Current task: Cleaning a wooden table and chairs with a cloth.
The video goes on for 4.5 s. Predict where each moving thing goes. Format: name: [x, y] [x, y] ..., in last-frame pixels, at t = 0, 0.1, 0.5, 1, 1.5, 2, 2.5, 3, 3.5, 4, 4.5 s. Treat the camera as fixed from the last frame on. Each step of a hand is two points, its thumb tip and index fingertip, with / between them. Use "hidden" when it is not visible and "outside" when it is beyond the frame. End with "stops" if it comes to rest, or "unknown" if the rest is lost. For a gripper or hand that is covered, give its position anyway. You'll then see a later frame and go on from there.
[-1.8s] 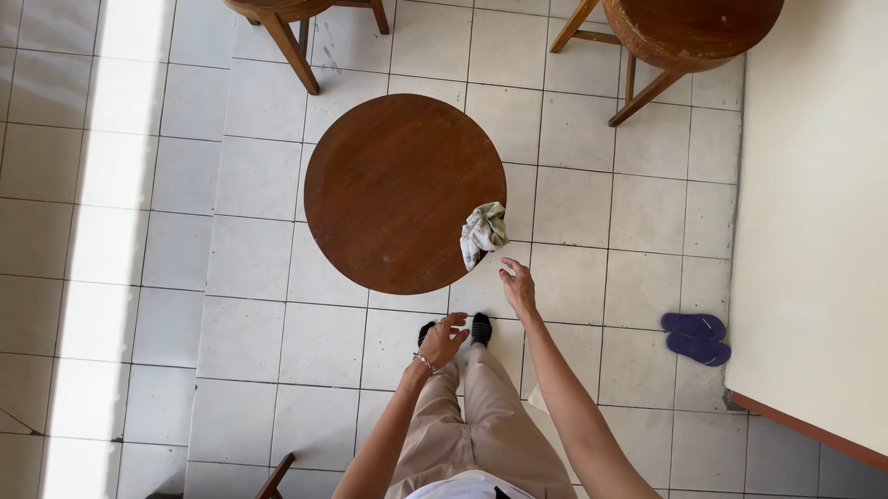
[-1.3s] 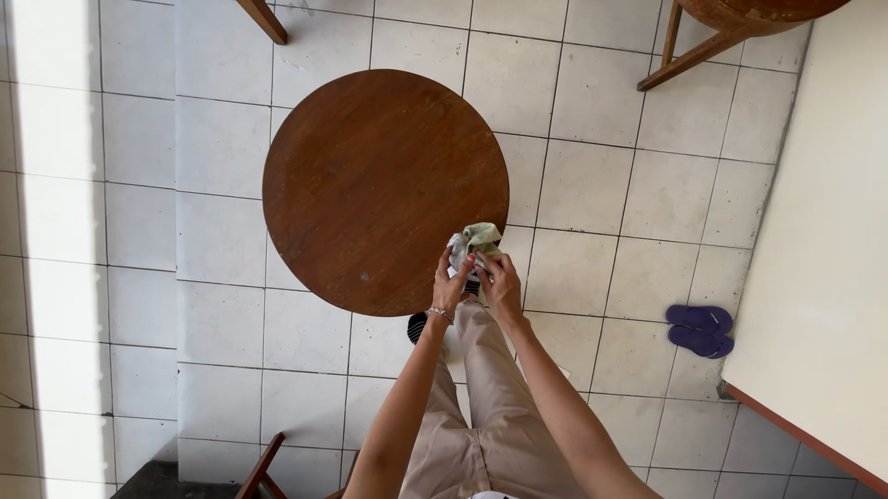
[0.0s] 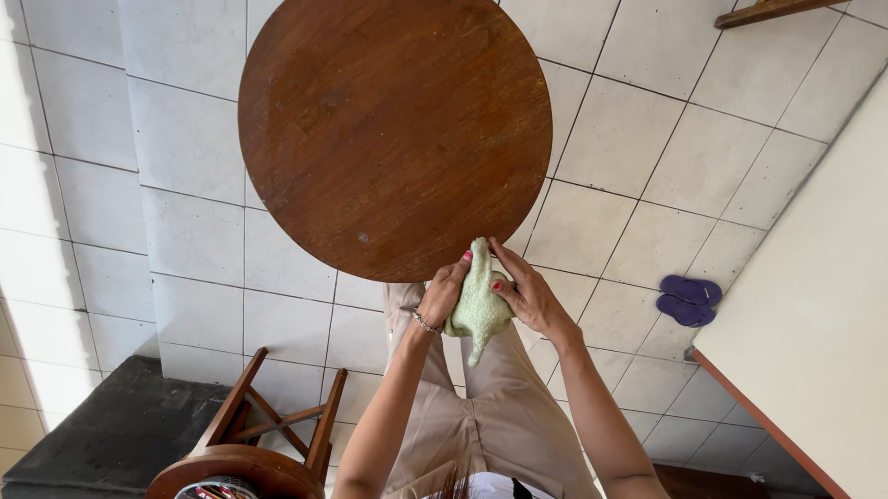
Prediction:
light green cloth: [479, 302] [478, 294] [493, 251] [477, 286] [501, 94] [458, 138] [415, 83] [509, 33] [540, 74] [506, 136] [517, 124]
left hand: [467, 257]/[483, 275] [459, 256]/[477, 266] [424, 263]/[408, 241] [499, 277]/[464, 239] [393, 164]/[352, 142] [407, 157]/[375, 131] [411, 154]/[382, 126] [415, 152]/[386, 123] [413, 154]/[386, 125] [414, 166]/[385, 140] [512, 229]/[525, 193]
right hand: [485, 291]/[486, 241] [503, 301]/[493, 244] [497, 284]/[510, 258] [472, 316]/[479, 237] [498, 123]/[524, 63] [460, 187]/[439, 163] [420, 140]/[406, 102] [496, 54]/outside [534, 86]/[547, 37] [494, 163]/[497, 124] [494, 164]/[533, 121]

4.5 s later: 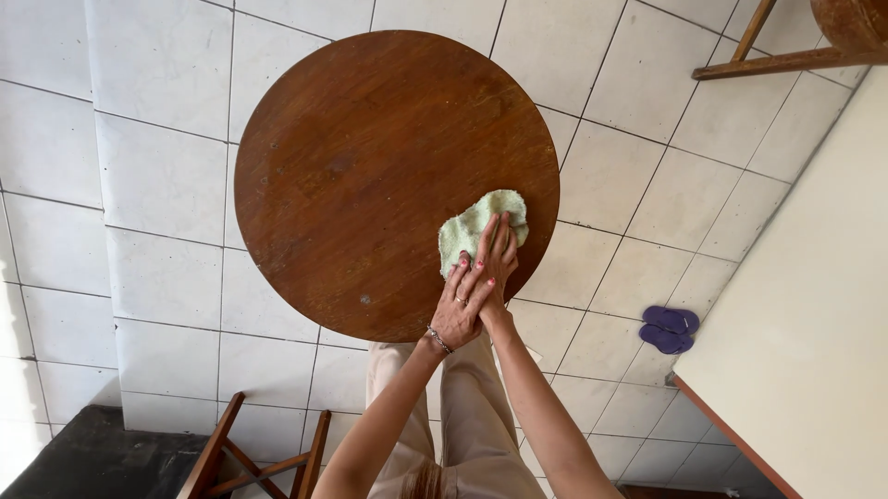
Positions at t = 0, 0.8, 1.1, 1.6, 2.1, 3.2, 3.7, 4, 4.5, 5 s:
light green cloth: [481, 233] [458, 207] [493, 134] [488, 199] [483, 206] [480, 132] [396, 193] [429, 107] [337, 207] [317, 139]
left hand: [481, 309]/[493, 280] [493, 230]/[487, 196] [533, 152]/[528, 116] [521, 219]/[522, 189] [512, 230]/[510, 194] [522, 149]/[518, 110] [439, 205]/[425, 171] [477, 121]/[461, 79] [383, 216]/[363, 186] [368, 138]/[338, 107]
right hand: [461, 252]/[496, 215] [512, 234]/[532, 212] [508, 236]/[524, 215] [507, 236]/[528, 217] [506, 237]/[520, 224] [513, 239]/[532, 217] [523, 233]/[543, 210] [528, 232]/[549, 209] [527, 227]/[547, 203] [535, 229]/[553, 208]

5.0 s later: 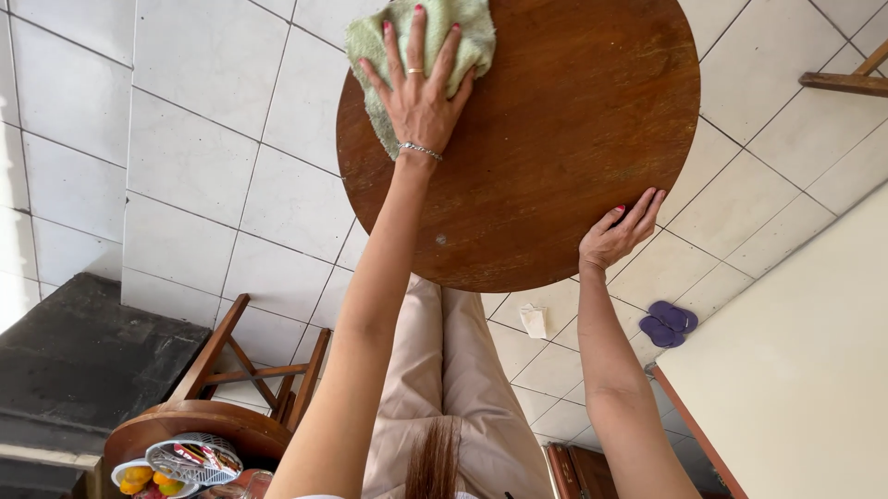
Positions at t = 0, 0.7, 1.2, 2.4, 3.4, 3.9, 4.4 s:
light green cloth: [419, 58] [392, 155] [426, 273] [441, 274] [536, 239] [451, 205] [424, 227]
left hand: [474, 67]/[455, 23] [441, 170]/[425, 135] [456, 293]/[454, 268] [483, 294]/[442, 256] [357, 234]/[336, 233] stops
right hand: [626, 207]/[653, 189] [469, 218]/[486, 188] [471, 214]/[484, 186] [456, 225]/[466, 194] [520, 242]/[551, 221] [417, 215]/[432, 182] [393, 248]/[397, 212]

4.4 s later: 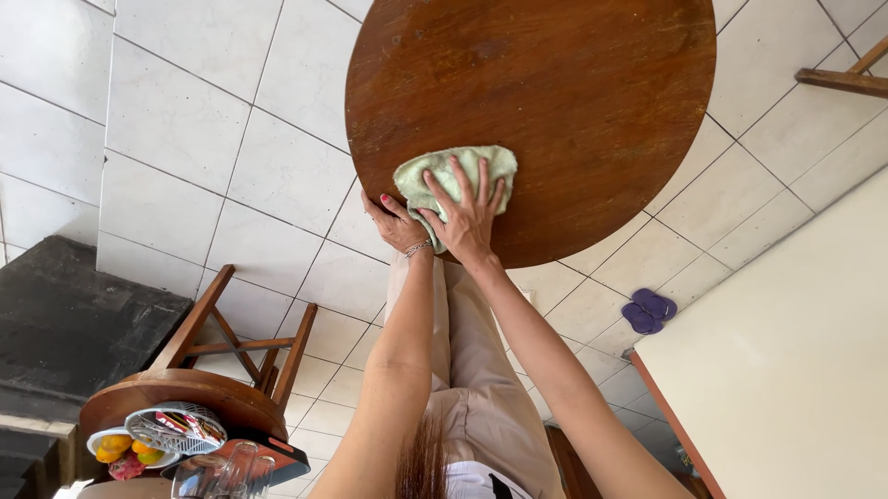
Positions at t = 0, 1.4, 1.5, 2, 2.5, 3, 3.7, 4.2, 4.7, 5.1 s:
light green cloth: [455, 190] [446, 54] [471, 10] [497, 77] outside [521, 22] [525, 126] [597, 144] [632, 92] [519, 202]
left hand: [382, 196]/[361, 187] [391, 197]/[372, 185] [391, 196]/[372, 185] [456, 141]/[438, 110] [471, 140]/[431, 109] [467, 139]/[435, 106] [468, 137]/[436, 103] [460, 139]/[434, 106] [456, 145]/[431, 114] [451, 146]/[425, 116]
right hand: [419, 210]/[430, 171] [402, 86]/[412, 19] [424, 33]/outside [450, 103]/[472, 48] outside [471, 38]/outside [469, 141]/[510, 92] [565, 150]/[601, 124] [583, 87]/[637, 45] [479, 206]/[513, 177]

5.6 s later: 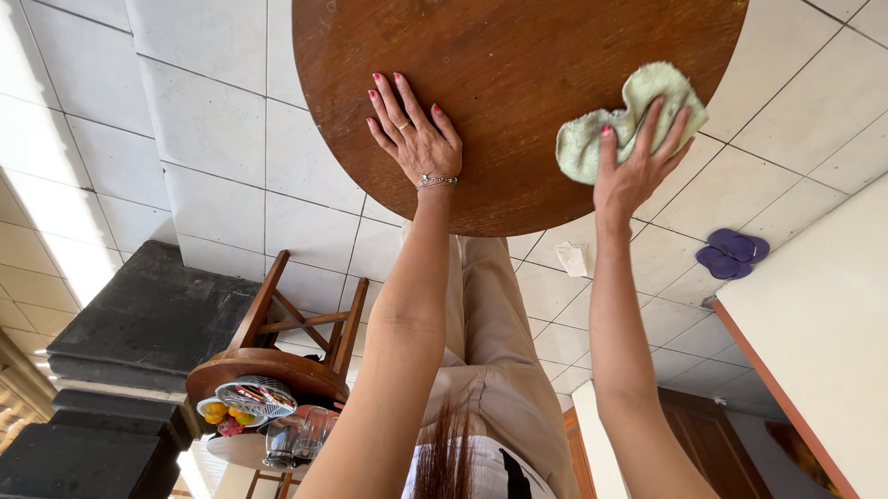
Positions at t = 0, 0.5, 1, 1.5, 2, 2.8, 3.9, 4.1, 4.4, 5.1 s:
light green cloth: [631, 125] [513, 167] [478, 196] [379, 58] outside outside [670, 91] [607, 185] [599, 201] [537, 208]
round wooden table: [516, 50] [516, 50] [516, 50] [516, 50] [516, 50] [516, 50] [516, 50] [516, 50] [516, 50] [424, 45]
left hand: [433, 107]/[395, 75] [431, 99]/[394, 65] [368, 141]/[299, 119] [349, 130]/[356, 122] [420, 86]/[416, 7] [403, 85]/[434, 7] [429, 129]/outside [427, 132]/[431, 4] [428, 150]/[430, 35] [457, 236]/[477, 211]
right hand: [599, 130]/[653, 98] [466, 184]/[498, 140] [436, 207]/[473, 169] [351, 96]/[335, 30] outside outside [665, 85]/[737, 71] [614, 174]/[627, 169] [602, 193]/[614, 192] [535, 199]/[556, 194]

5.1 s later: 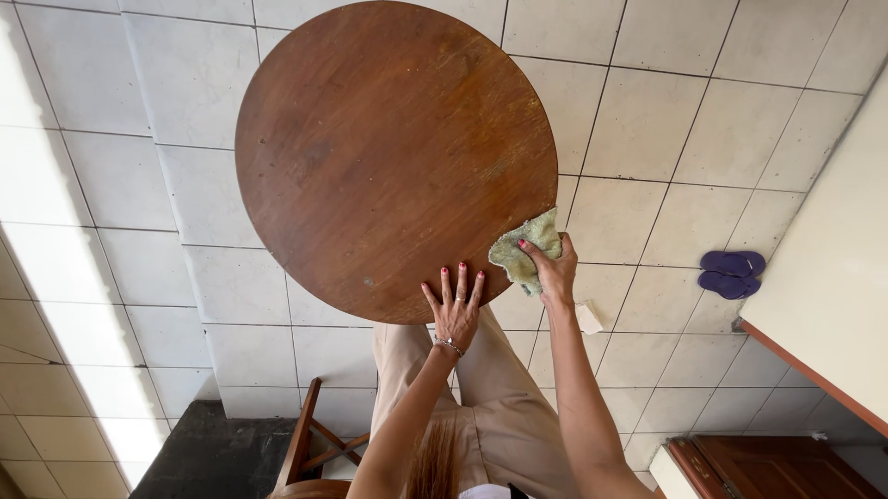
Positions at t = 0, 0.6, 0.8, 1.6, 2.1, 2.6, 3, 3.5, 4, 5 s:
light green cloth: [526, 249] [415, 250] [399, 216] [365, 93] [359, 164] [346, 167] [341, 93] [324, 84] [306, 66] [321, 24]
round wooden table: [397, 162] [289, 139] [283, 107] [253, 101] [241, 86] [244, 93] [248, 94] [233, 86] [217, 79] [191, 18]
left hand: [472, 302]/[481, 273] [392, 281]/[389, 265] [379, 271]/[373, 234] [353, 167]/[350, 135] [352, 170]/[344, 132] [338, 171]/[327, 133] [330, 168]/[328, 135] [323, 164]/[307, 126] [360, 159]/[294, 116] [327, 90]/[261, 25]
right hand: [521, 242]/[537, 234] [412, 242]/[435, 232] [397, 210]/[425, 202] [355, 90]/[386, 54] [351, 162]/[399, 126] [336, 168]/[373, 129] [329, 99]/[357, 67] [307, 93]/[335, 51] [286, 84]/[314, 37] [323, 44]/[318, 3]

